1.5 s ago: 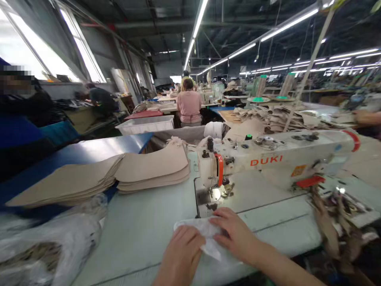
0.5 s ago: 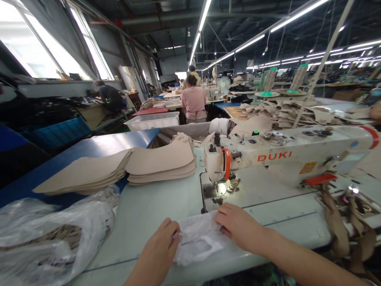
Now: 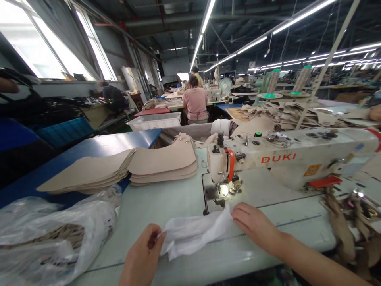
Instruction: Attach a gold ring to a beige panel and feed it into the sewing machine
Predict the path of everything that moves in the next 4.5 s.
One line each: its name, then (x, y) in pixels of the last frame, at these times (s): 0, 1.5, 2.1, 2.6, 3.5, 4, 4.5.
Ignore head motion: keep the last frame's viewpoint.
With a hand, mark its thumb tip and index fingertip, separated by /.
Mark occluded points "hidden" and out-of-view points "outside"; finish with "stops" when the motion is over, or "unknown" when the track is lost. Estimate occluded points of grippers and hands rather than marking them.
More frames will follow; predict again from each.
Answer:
white tissue wrap with gold rings: (198, 233) (196, 239) (196, 236) (188, 227) (192, 231) (183, 231) (181, 232)
left hand: (164, 233)/(160, 241) (173, 204)/(171, 209) (172, 228)/(173, 221) (162, 190)/(161, 197) (154, 230)/(153, 232) (144, 228)/(151, 224) (144, 227)/(151, 223)
right hand: (233, 219)/(232, 225) (228, 227)/(217, 204) (213, 207)/(212, 212) (214, 211)/(207, 195) (201, 201)/(197, 202) (193, 192)/(193, 196) (185, 183)/(187, 189)

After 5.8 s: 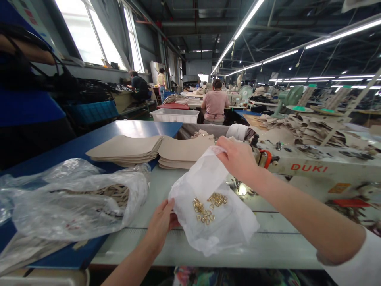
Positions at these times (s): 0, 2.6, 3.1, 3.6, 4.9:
white tissue wrap with gold rings: (211, 211) (210, 210) (235, 217) (291, 202) (290, 190)
right hand: (217, 149)/(220, 149) (242, 208)/(240, 196) (277, 233)/(259, 211) (319, 195)/(310, 189) (289, 199)/(296, 190)

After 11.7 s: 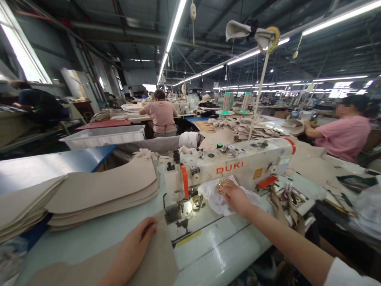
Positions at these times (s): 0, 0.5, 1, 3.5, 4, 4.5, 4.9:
gold ring: hidden hidden (218, 199) hidden (158, 247) stops
left hand: (154, 225)/(157, 227) (158, 228)/(159, 229) (159, 228)/(160, 229) (152, 253)/(157, 254) (158, 246)/(159, 242) (159, 247)/(158, 245) (158, 247)/(157, 247)
right hand: (225, 193)/(221, 195) (225, 197)/(219, 198) (213, 197)/(213, 196) unknown

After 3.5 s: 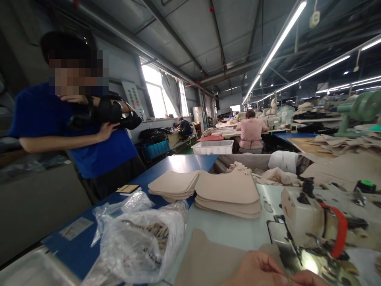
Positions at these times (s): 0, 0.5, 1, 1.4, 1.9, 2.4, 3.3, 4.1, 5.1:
gold ring: hidden (287, 277) (286, 276) (284, 274) (286, 270) stops
small beige fabric strip: hidden (284, 277) (286, 278) (286, 279) (291, 271) (293, 275) (291, 271) stops
left hand: (290, 282)/(286, 285) (293, 279)/(284, 272) (288, 279)/(283, 274) (284, 277)/(281, 275) (283, 274)/(280, 273) (291, 274)/(283, 269) (292, 279)/(291, 274) (291, 276)/(293, 276) (293, 274)/(292, 278)

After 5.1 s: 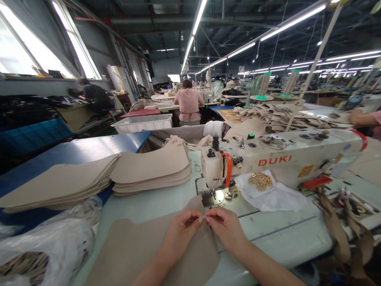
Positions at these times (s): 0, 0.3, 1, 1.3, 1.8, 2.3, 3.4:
beige fabric panel: (150, 250) (150, 250) (164, 255) (165, 258) (167, 255) stops
gold ring: (201, 218) (203, 219) (208, 212) hidden hidden hidden hidden
small beige fabric strip: (204, 217) (207, 219) (212, 213) (212, 213) (214, 210) (214, 211) (216, 215)
left hand: (204, 219)/(204, 221) (203, 222)/(205, 219) (208, 228)/(208, 209) (210, 216)/(212, 218) (212, 213)/(213, 219) (212, 212)/(215, 217) (213, 212)/(215, 216)
right hand: (208, 218)/(204, 220) (212, 221)/(209, 224) (216, 215)/(213, 216) (216, 215)/(214, 216) (216, 210)/(213, 214) (219, 218)/(219, 218) (218, 234)/(220, 232)

